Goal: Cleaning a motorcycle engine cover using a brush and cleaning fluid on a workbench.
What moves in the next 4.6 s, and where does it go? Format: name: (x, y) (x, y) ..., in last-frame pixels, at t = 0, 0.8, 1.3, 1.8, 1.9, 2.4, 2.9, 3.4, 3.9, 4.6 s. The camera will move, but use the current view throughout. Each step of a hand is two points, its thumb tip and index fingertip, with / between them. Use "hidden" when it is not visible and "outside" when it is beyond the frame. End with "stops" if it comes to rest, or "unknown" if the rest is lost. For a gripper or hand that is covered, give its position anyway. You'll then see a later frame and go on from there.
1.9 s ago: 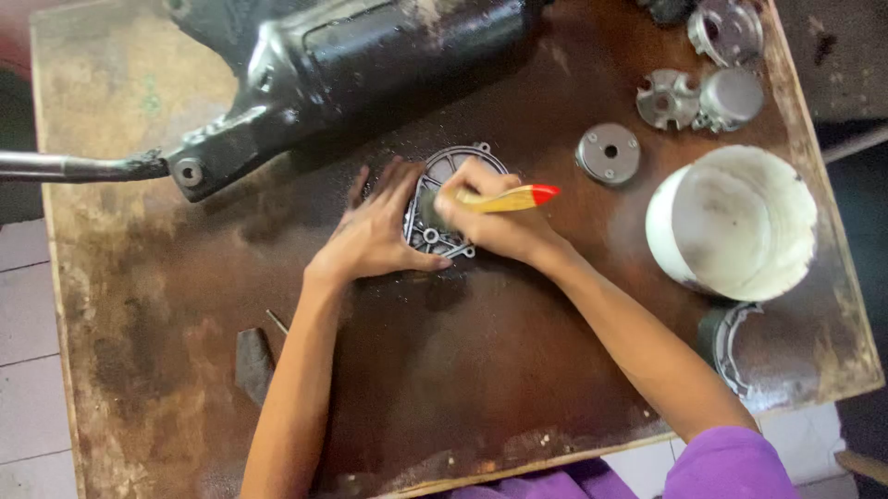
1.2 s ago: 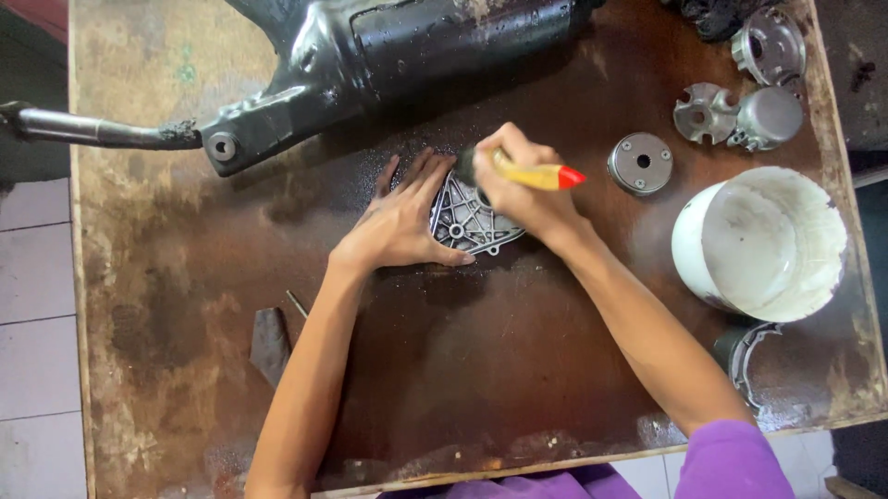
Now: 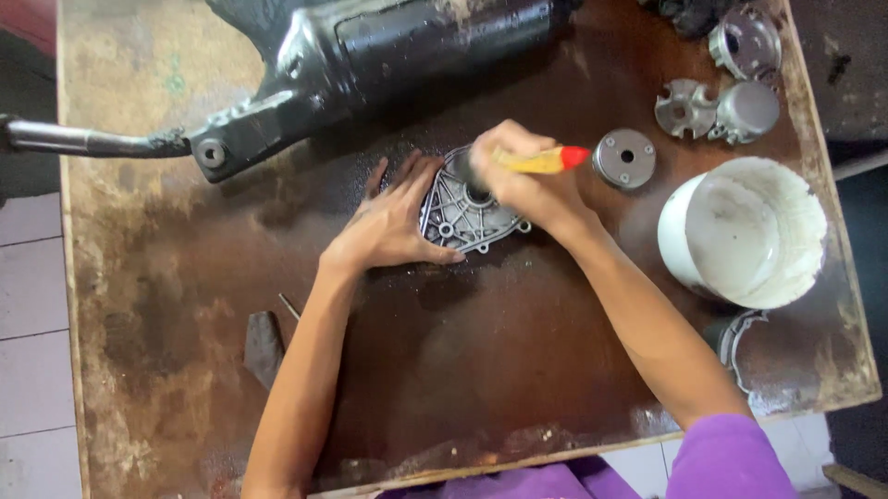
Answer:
wooden brush with red tip: (518, 162) (578, 191) (571, 198) (516, 203) (494, 207) (489, 215) (493, 219) (497, 179) (514, 195) (562, 202)
right hand: (473, 161)/(475, 157) (541, 176)/(540, 177) (530, 184)/(528, 186) (470, 188)/(468, 187) (457, 191)/(459, 188) (450, 202)/(451, 196) (455, 207)/(451, 194) (459, 171)/(458, 162) (468, 189)/(467, 183) (520, 190)/(520, 188)

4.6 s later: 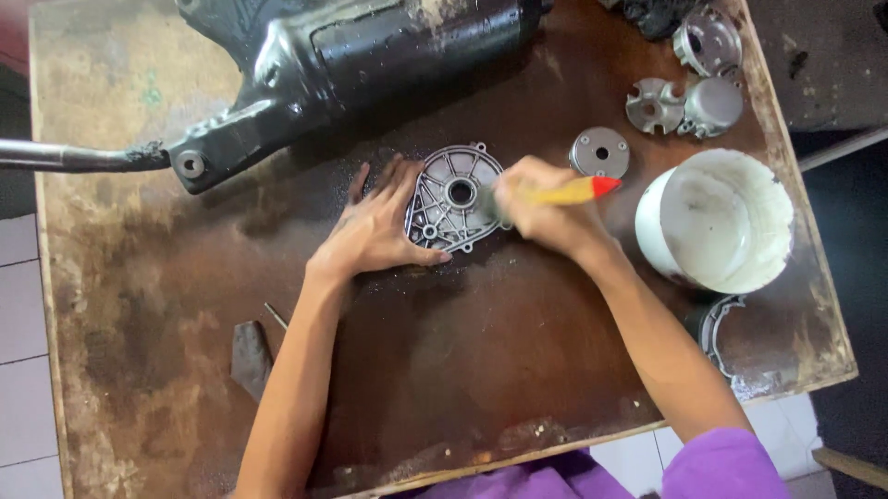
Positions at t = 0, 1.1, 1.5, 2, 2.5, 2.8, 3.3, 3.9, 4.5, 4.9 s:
wooden brush with red tip: (544, 195) (490, 178) (477, 179) (483, 197) (523, 213) (544, 196) (541, 209) (508, 206) (460, 201) (470, 182)
right hand: (502, 185)/(502, 183) (450, 171)/(452, 170) (433, 172)/(433, 169) (445, 181)/(444, 176) (486, 194)/(483, 191) (502, 178)/(504, 179) (496, 195)/(502, 191) (458, 198)/(461, 190) (419, 195)/(423, 186) (419, 189)/(424, 182)

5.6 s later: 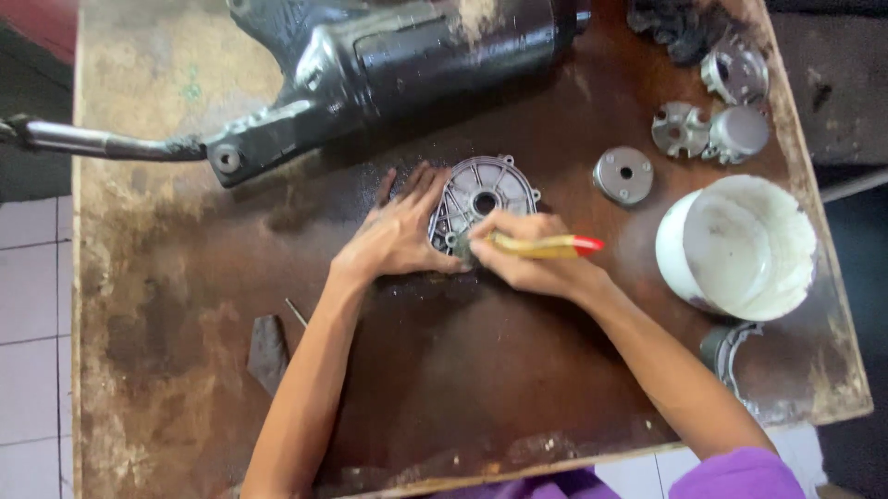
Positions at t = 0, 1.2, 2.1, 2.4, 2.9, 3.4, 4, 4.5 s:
wooden brush with red tip: (524, 245) (513, 187) (487, 217) (508, 225) (532, 223) (561, 226) (575, 223) (619, 220)
left hand: (459, 274)/(438, 168) (462, 274)/(434, 166) (454, 274)/(443, 173) (459, 278)/(436, 168) (458, 279)/(435, 168) (466, 283)/(435, 164) (489, 260)/(488, 174) (489, 250)/(507, 193)
right hand: (484, 222)/(486, 221) (473, 174)/(476, 171) (438, 219)/(439, 209) (456, 232)/(455, 222) (480, 218)/(481, 217) (506, 219)/(508, 212) (531, 211)/(528, 205) (568, 198)/(561, 194)

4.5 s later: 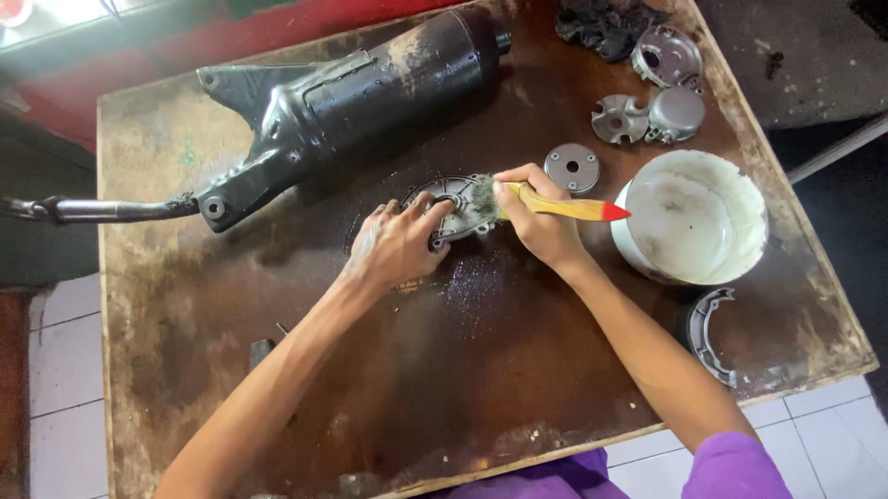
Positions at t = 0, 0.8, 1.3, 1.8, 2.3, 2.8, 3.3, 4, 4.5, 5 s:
wooden brush with red tip: (547, 204) (479, 231) (474, 200) (462, 204) (641, 220) (678, 213) (469, 202) (443, 213) (465, 236) (487, 235)
silver engine cover with center hole: (447, 211) (417, 205) (424, 208) (432, 224) (437, 230) (435, 233) (430, 223) (425, 235) stops
left hand: (449, 252)/(453, 198) (381, 191)/(395, 182) (382, 197)/(400, 205) (390, 204)/(412, 206) (405, 212)/(394, 212) (404, 215)/(392, 212) (421, 240)/(391, 204) (432, 286)/(391, 207) (432, 284)/(387, 199) (433, 287)/(386, 200)
right hand: (496, 191)/(493, 189) (442, 212)/(443, 207) (432, 199)/(436, 197) (410, 200)/(416, 197) (593, 199)/(608, 200) (618, 183)/(626, 180) (429, 204)/(437, 200) (403, 212)/(409, 205) (424, 239)/(427, 232) (452, 220)/(456, 221)

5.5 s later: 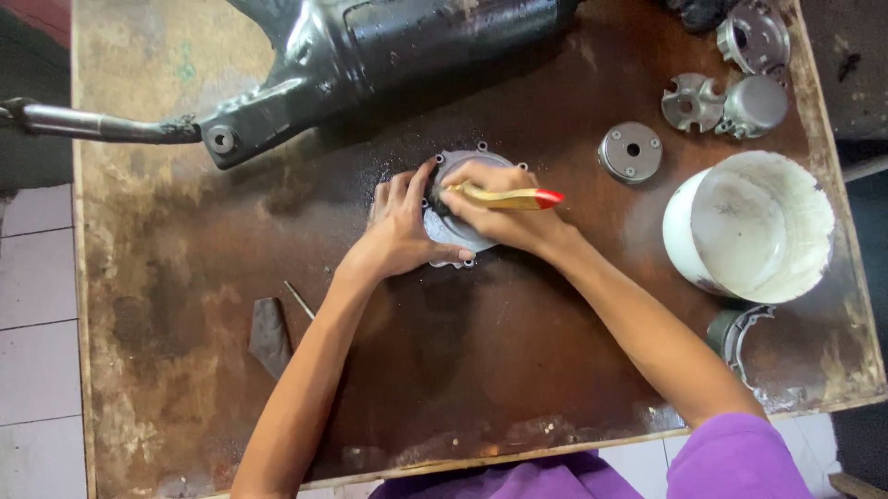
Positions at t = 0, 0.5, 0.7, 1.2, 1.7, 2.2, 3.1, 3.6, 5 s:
wooden brush with red tip: (493, 198) (542, 201) (568, 183) (541, 205) (554, 209) (520, 255) (528, 203) (537, 207) (547, 192)
silver engine cover with center hole: (473, 205) (472, 204) (473, 204) (471, 202) (482, 184) (467, 153) (461, 154) (452, 146) (454, 146)
left hand: (466, 263)/(431, 159) (468, 264)/(425, 158) (467, 267)/(423, 160) (466, 210)/(427, 167) (460, 161)/(473, 145) (420, 141)/(464, 135) (408, 152)/(436, 129) (394, 147)/(436, 120) (396, 145)/(437, 123)
right hand: (454, 177)/(458, 172) (503, 201)/(506, 200) (522, 184)/(520, 190) (489, 199)/(491, 188) (507, 183)/(512, 168) (482, 214)/(483, 209) (468, 192)/(476, 182) (481, 195)/(486, 193) (493, 168)/(500, 166)

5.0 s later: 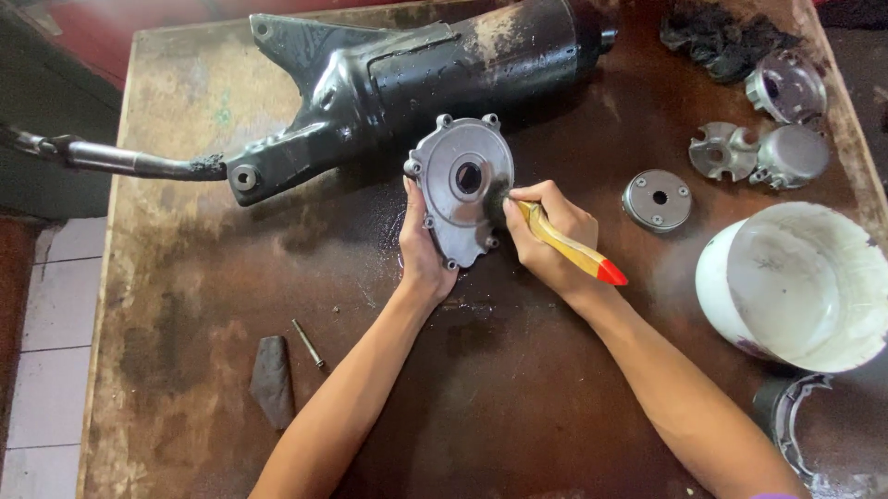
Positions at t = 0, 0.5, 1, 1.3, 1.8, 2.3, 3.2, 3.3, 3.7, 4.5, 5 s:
wooden brush with red tip: (555, 237) (558, 244) (556, 235) (542, 242) (523, 264) (543, 263) (559, 235) (551, 240) (552, 243) (549, 252) (816, 301)
silver engine cover with center hole: (463, 189) (466, 192) (471, 197) (470, 195) (478, 201) (472, 201) (469, 200) (468, 201) (466, 201) (465, 200) (463, 194)
left hand: (406, 186)/(448, 167) (415, 188)/(447, 168) (426, 186)/(455, 169) (425, 188)/(444, 165) (432, 191)/(454, 170) (421, 191)/(444, 169) (420, 193)/(434, 175) (420, 190)/(450, 170) (415, 189)/(448, 171) (414, 185)/(454, 172) (420, 181)/(461, 161)
right hand: (500, 211)/(508, 210) (504, 210)/(508, 209) (498, 220)/(501, 213) (483, 231)/(483, 222) (462, 249)/(463, 230) (491, 229)/(491, 225) (500, 211)/(512, 198) (506, 214)/(522, 206) (497, 218)/(510, 210) (512, 235)/(522, 218) (791, 296)/(805, 299)

